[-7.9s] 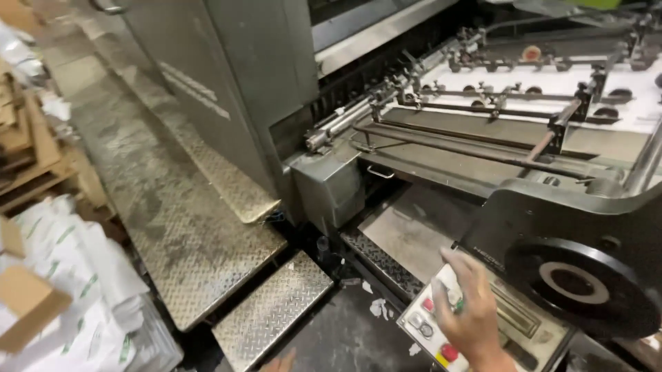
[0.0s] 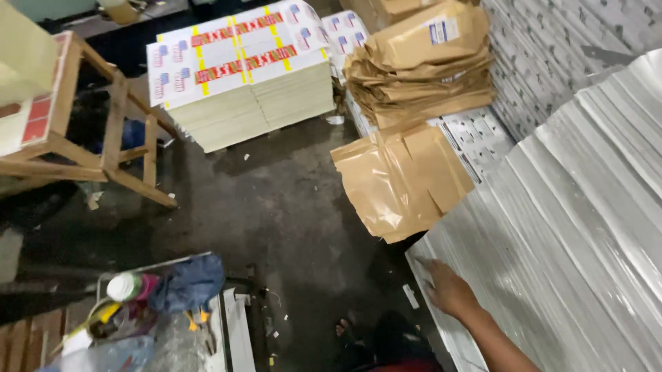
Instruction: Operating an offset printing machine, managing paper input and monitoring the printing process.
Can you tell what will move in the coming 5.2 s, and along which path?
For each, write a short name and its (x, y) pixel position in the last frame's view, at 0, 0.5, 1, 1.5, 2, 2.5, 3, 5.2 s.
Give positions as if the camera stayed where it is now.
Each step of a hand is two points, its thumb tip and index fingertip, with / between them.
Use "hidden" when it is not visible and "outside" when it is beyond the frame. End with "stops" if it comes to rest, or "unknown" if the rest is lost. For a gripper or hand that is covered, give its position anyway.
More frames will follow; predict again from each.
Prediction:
brown paper wrapper with Livasta label: (401, 181) (401, 181) (401, 181) (421, 165) (406, 179) (374, 189) (353, 183) hidden
right hand: (428, 292)/(418, 263) (399, 233)/(399, 216) (410, 237)/(408, 215) (410, 225)/(412, 219) (398, 248)/(391, 254) (404, 204)/(426, 206) (385, 205)/(385, 211) unknown

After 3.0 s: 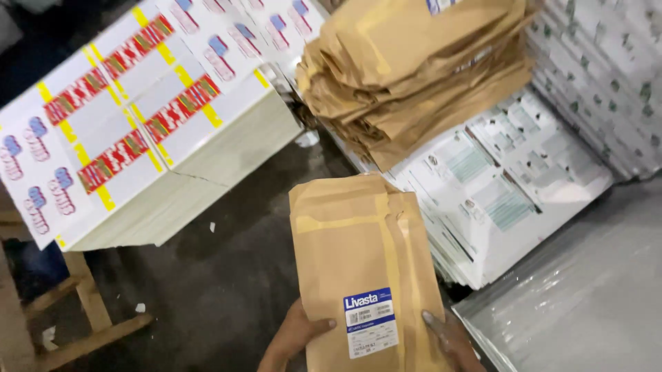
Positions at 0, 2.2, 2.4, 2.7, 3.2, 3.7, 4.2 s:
left hand: (335, 318)/(330, 292) outside outside outside outside outside outside

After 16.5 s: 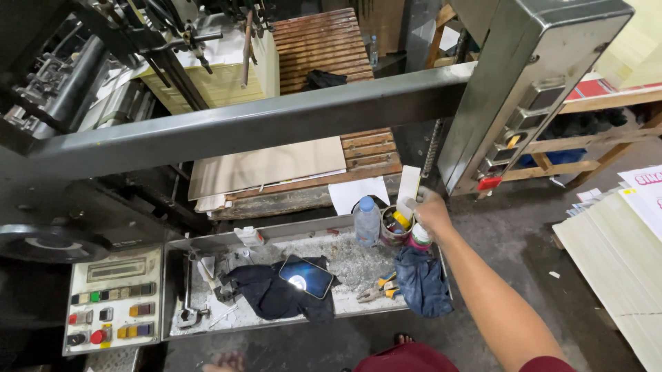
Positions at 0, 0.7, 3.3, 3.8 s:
flat white and yellow scraper: (408, 192) (412, 187) hidden (417, 163)

